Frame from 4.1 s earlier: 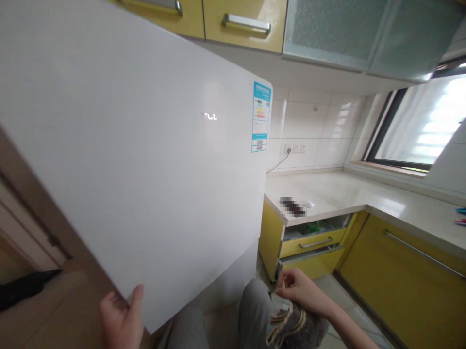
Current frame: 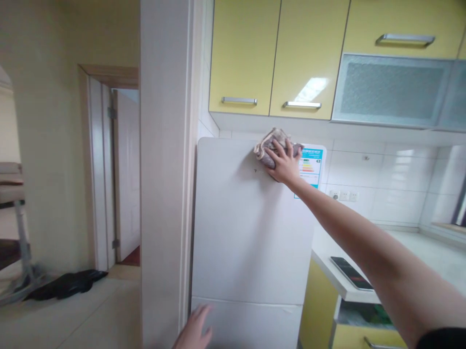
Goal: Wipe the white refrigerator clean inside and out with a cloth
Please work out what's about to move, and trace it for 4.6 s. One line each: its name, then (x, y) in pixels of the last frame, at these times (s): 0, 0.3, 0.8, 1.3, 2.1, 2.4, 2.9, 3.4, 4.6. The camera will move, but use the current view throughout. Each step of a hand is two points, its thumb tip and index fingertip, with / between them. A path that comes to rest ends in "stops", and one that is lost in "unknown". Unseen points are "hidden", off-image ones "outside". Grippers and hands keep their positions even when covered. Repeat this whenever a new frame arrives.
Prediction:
brown and beige cloth: (275, 150) (310, 158) (310, 164) (295, 158) (279, 154) (235, 150) (218, 157) (225, 175) (249, 163)
right hand: (267, 169)/(265, 148) (301, 175)/(300, 155) (300, 181)/(298, 163) (284, 174)/(284, 155) (266, 172)/(267, 154) (228, 172)/(223, 153) (213, 176)/(205, 163) (227, 191)/(218, 184) (307, 147)/(303, 146)

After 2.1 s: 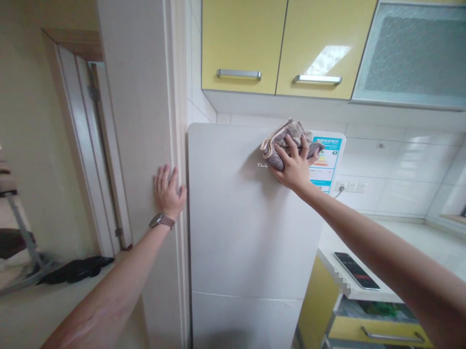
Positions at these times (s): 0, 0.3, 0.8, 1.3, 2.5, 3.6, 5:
brown and beige cloth: (288, 145) (234, 139) (214, 149) (223, 171) (251, 156) (208, 154) (232, 220)
left hand: (184, 188)/(177, 166) (183, 187)/(178, 168) (184, 187)/(180, 170) (182, 187)/(179, 172) (270, 171)/(255, 140) (227, 161)/(206, 138) (241, 233)/(234, 208)
right hand: (271, 167)/(273, 145) (226, 166)/(220, 143) (208, 171)/(197, 156) (225, 189)/(214, 182) (323, 135)/(317, 134) stops

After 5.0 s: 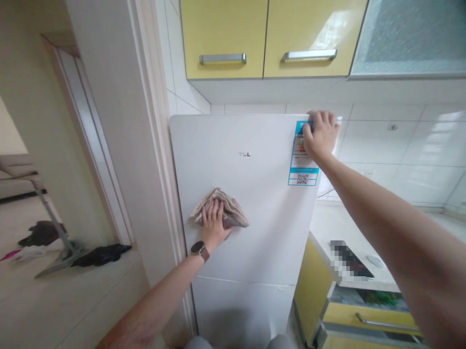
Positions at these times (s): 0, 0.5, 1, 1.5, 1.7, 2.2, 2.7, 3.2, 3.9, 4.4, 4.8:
brown and beige cloth: (220, 210) (229, 146) (259, 222) (260, 137) (278, 133) (299, 223) (297, 160) (264, 207) (229, 237) (202, 182) (199, 245)
left hand: (230, 222)/(221, 199) (242, 164)/(232, 133) (263, 234)/(271, 213) (274, 157)/(272, 126) (289, 150)/(288, 115) (299, 234)/(316, 222) (305, 179)/(312, 148) (268, 220)/(279, 202) (232, 249)/(242, 233) (214, 194)/(205, 170) (208, 248)/(194, 233)
right hand: (305, 121)/(304, 117) (305, 124)/(304, 115) (306, 125)/(304, 116) (317, 119)/(304, 115) (318, 114)/(306, 118) unknown

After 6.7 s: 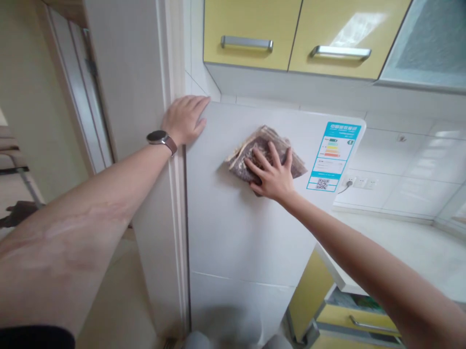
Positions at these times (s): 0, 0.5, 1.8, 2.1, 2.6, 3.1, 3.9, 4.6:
brown and beige cloth: (264, 158) (218, 233) (312, 214) (324, 150) (217, 253) (209, 192) (281, 278) (323, 184)
left hand: (207, 122)/(209, 99) (209, 125)/(207, 100) (216, 124)/(215, 99) (215, 125)/(213, 99) (216, 121)/(212, 102) (216, 123)/(212, 101) (220, 122)/(216, 101) (216, 124)/(213, 100)
right hand: (252, 183)/(243, 158) (222, 247)/(210, 245) (304, 230)/(298, 215) (304, 167)/(311, 140) (217, 263)/(213, 263) (201, 209)/(194, 195) (286, 287)/(273, 290) (312, 203)/(308, 186)

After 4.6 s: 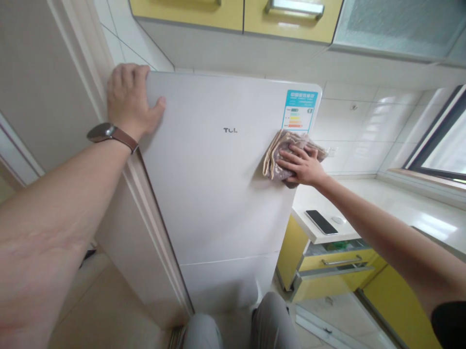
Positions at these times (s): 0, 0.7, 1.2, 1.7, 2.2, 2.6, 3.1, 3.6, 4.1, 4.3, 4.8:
brown and beige cloth: (291, 157) (224, 230) (255, 169) (259, 91) (196, 100) (195, 104) (168, 106) (176, 211) (195, 190) (210, 151) (247, 233)
left hand: (165, 102)/(154, 69) (165, 101)/(155, 68) (166, 101)/(147, 68) (166, 105)/(151, 68) (154, 87)/(152, 65) (203, 119)/(193, 77) (193, 130)/(178, 84) (189, 219)/(183, 199) (210, 200)/(202, 177) (229, 171)/(220, 136) (249, 244)/(263, 231)
right hand: (283, 177)/(279, 161) (232, 237)/(224, 238) (255, 189)/(243, 174) (243, 117)/(238, 81) (193, 130)/(171, 100) (210, 104)/(200, 88) (260, 82)/(253, 87) (256, 85)/(252, 78) (255, 85)/(254, 83) stops

